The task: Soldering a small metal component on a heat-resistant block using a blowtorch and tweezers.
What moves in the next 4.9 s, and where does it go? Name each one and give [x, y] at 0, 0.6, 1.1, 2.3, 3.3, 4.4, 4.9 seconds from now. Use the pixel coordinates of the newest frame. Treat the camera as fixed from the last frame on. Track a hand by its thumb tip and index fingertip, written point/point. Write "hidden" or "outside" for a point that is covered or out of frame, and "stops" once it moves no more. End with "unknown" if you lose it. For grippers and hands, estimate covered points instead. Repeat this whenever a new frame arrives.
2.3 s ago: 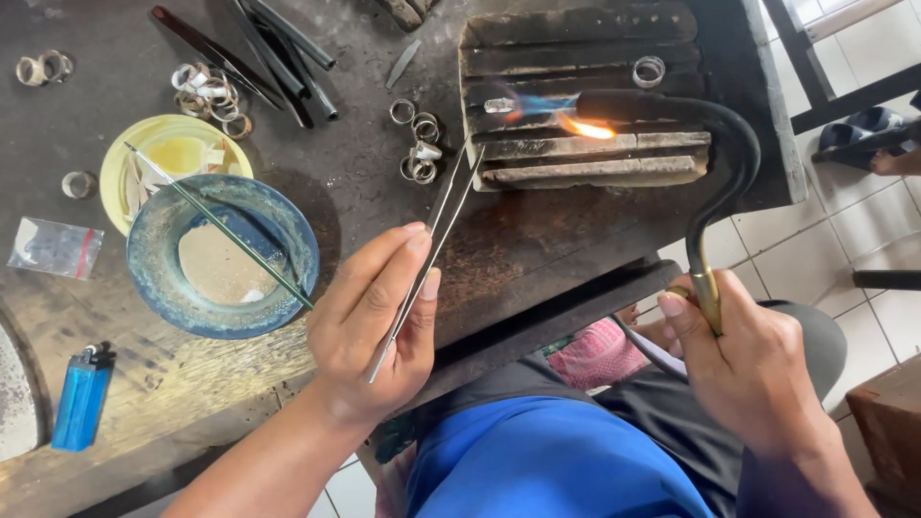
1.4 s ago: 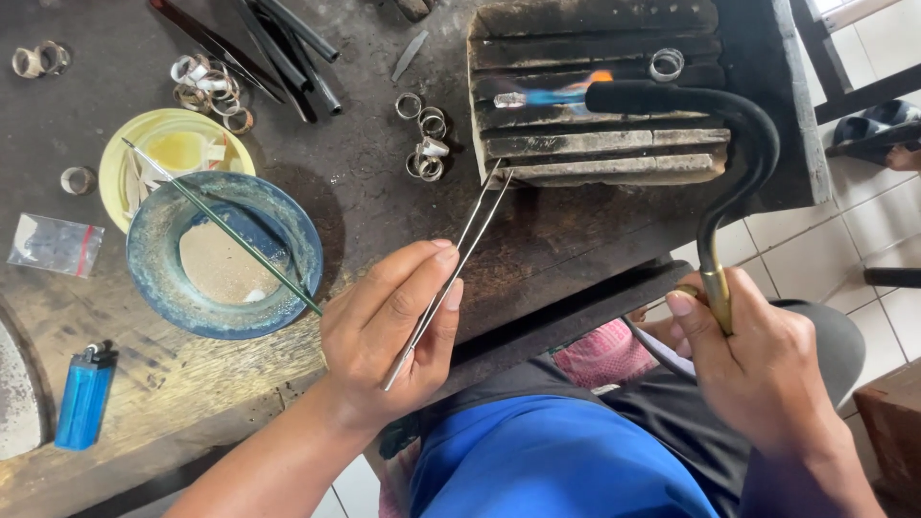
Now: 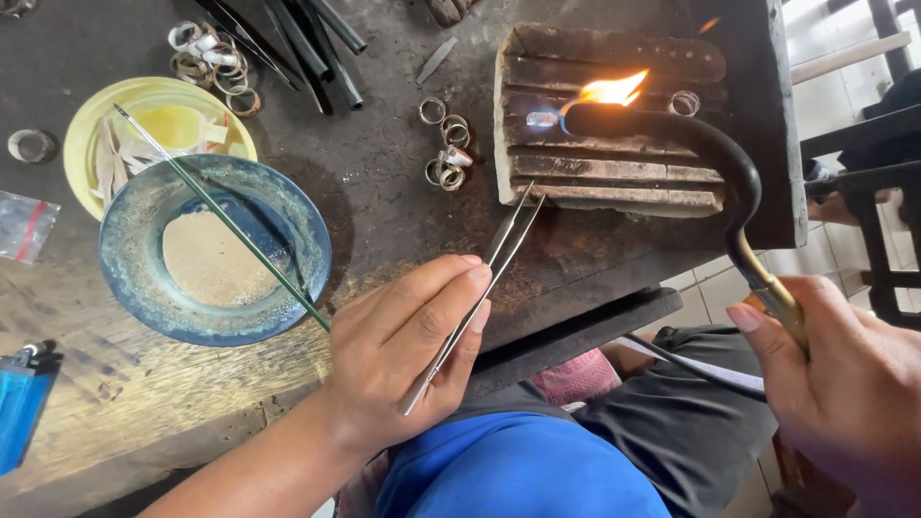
blowtorch with curved black neck and brass handle: [743, 213] [789, 238] [760, 245] [713, 246] [746, 237] [758, 226] [763, 240]
left hand: [482, 306]/[485, 277] [464, 298]/[471, 268] [476, 293]/[477, 269] [479, 302]/[484, 272] [487, 295]/[493, 269] [475, 312]/[479, 282] [481, 308]/[483, 282]
right hand: [752, 311]/[768, 302] [715, 340]/[713, 341] [696, 343]/[697, 347] [703, 344]/[729, 336] [688, 333]/[684, 337] [709, 330]/[705, 333] [696, 343]/[695, 346]

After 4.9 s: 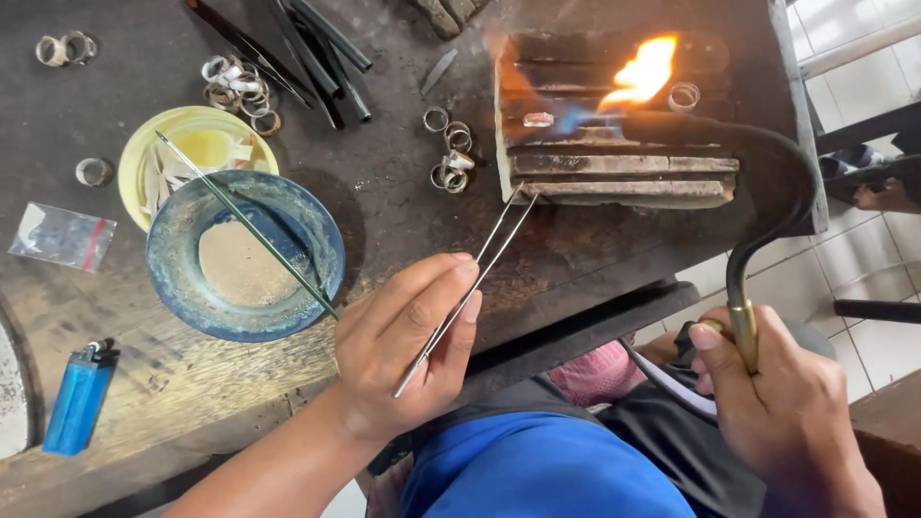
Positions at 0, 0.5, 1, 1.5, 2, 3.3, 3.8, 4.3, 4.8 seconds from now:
blowtorch with curved black neck and brass handle: [774, 226] [727, 226] [750, 223] [753, 223] [700, 222] [757, 229] [685, 222] [780, 230] [869, 231]
right hand: [708, 334]/[708, 338] [720, 332]/[753, 335] [721, 338]/[738, 341] [722, 333]/[738, 343] [742, 309]/[760, 304] [732, 337]/[755, 352] [730, 314]/[750, 303] [727, 338]/[729, 341] [764, 328]/[769, 320]

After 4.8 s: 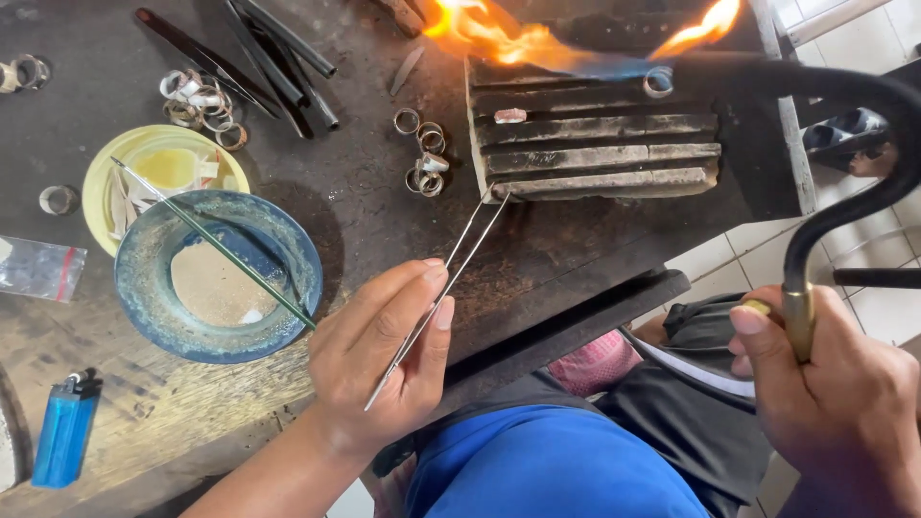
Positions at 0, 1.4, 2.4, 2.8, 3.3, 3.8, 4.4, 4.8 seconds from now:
blowtorch with curved black neck and brass handle: [856, 206] [739, 214] [726, 215] [756, 205] [732, 196] [697, 177] [703, 180] [760, 179]
long steel tweezers: [436, 296] [436, 298] [436, 298] [435, 299] [448, 281] [455, 262] [457, 263] [447, 282]
left hand: [442, 300]/[442, 280] [442, 300]/[442, 280] [441, 300]/[440, 280] [440, 300]/[435, 277] [450, 285]/[442, 264] [453, 273]/[449, 255] [452, 275]/[452, 256] [450, 290]/[445, 267]
right hand: [753, 311]/[758, 302] [735, 317]/[753, 308] [741, 321]/[758, 323] [725, 321]/[734, 317] [692, 300]/[691, 315] [683, 286]/[685, 295] [686, 289]/[687, 302] [753, 275]/[759, 270]

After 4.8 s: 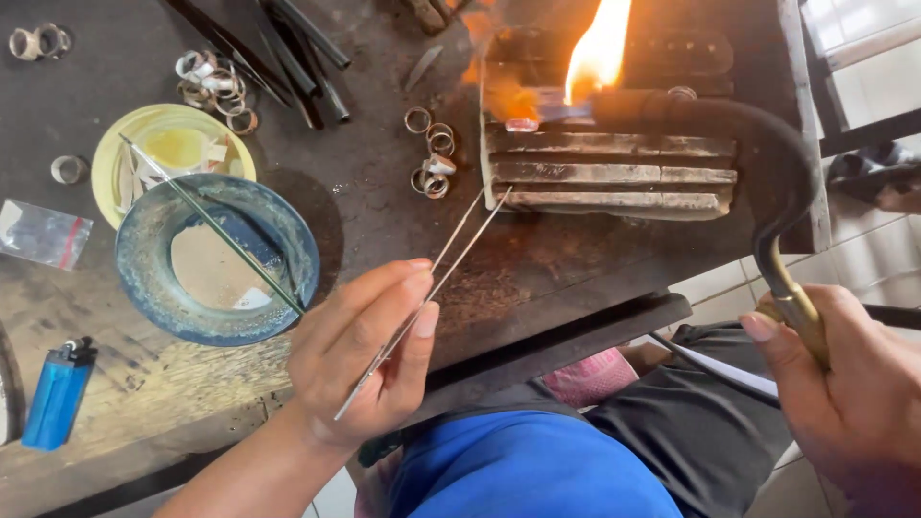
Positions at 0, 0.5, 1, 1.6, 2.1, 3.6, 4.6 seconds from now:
blowtorch with curved black neck and brass handle: [784, 216] [766, 203] [740, 207] [679, 209] [901, 242] [791, 190] [777, 197]
long steel tweezers: [423, 299] [369, 339] [369, 344] [370, 343] [381, 335] [450, 239] [436, 234]
left hand: [426, 307]/[422, 283] [375, 345]/[375, 325] [378, 347]/[375, 325] [381, 343]/[375, 325] [386, 343]/[391, 323] [453, 247]/[450, 220] [437, 242]/[443, 219]
right hand: [764, 320]/[772, 314] [781, 325]/[811, 308] [800, 330]/[822, 337] [752, 329]/[792, 322] [828, 302]/[818, 312] [710, 291]/[714, 290] [693, 300]/[695, 306]

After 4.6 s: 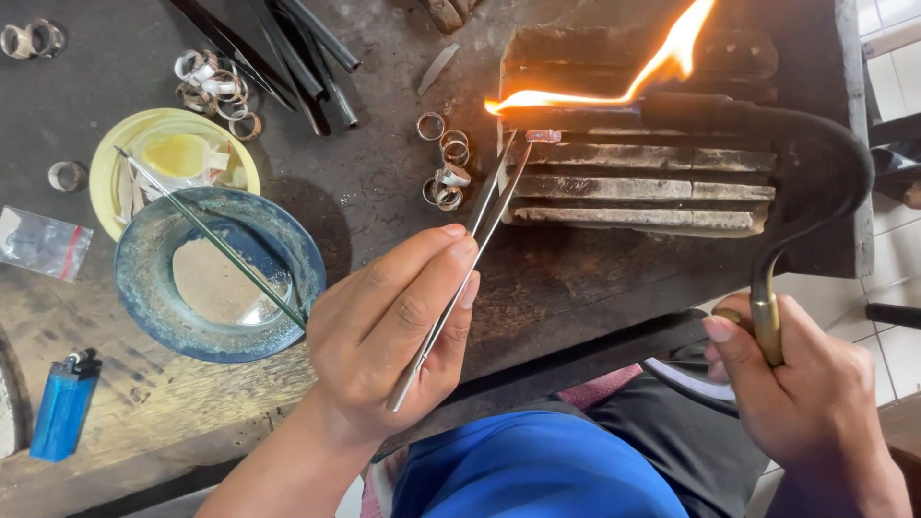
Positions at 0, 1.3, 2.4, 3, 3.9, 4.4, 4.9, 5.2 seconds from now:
blowtorch with curved black neck and brass handle: [816, 219] [868, 207] [797, 218] [887, 189] [797, 211] [756, 241] [769, 250] [756, 241]
long steel tweezers: [463, 268] [457, 259] [462, 259] [488, 271] [509, 260] [489, 255] [478, 263] [498, 293]
left hand: [464, 276]/[472, 252] [465, 264]/[468, 240] [472, 265]/[471, 242] [493, 281]/[497, 259] [512, 273]/[520, 244] [493, 267]/[495, 240] [480, 278]/[478, 251] [505, 309]/[494, 285]
right hand: [720, 323]/[720, 328] [738, 300]/[729, 307] [709, 327]/[706, 326] [742, 298]/[733, 307] [718, 319]/[717, 322] [697, 340]/[697, 337] [693, 340]/[707, 330] [701, 340]/[714, 321]

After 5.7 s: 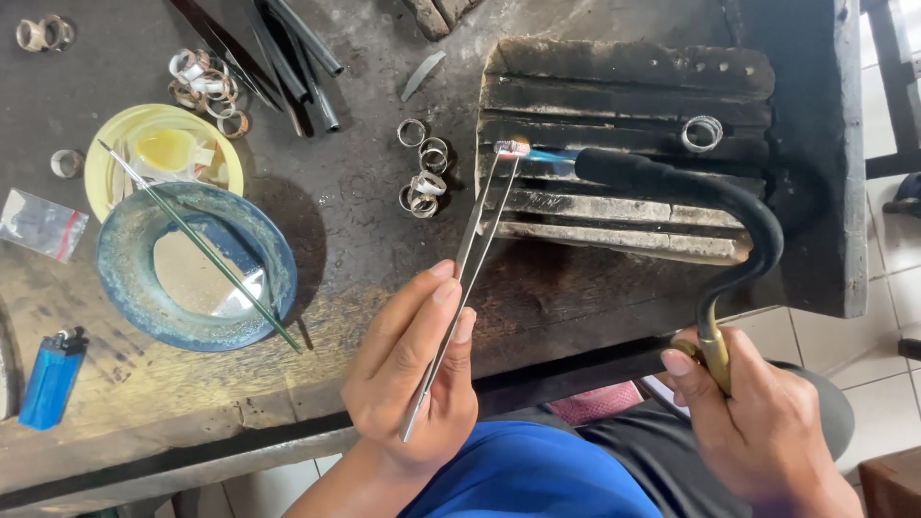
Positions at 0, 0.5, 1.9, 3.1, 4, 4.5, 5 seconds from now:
blowtorch with curved black neck and brass handle: [743, 270] [746, 270] [769, 280] [761, 290] [769, 290] [773, 291] [760, 292]
right hand: [682, 363]/[689, 347] [680, 360]/[685, 352] [682, 361]/[687, 355] [677, 366]/[680, 365] stops

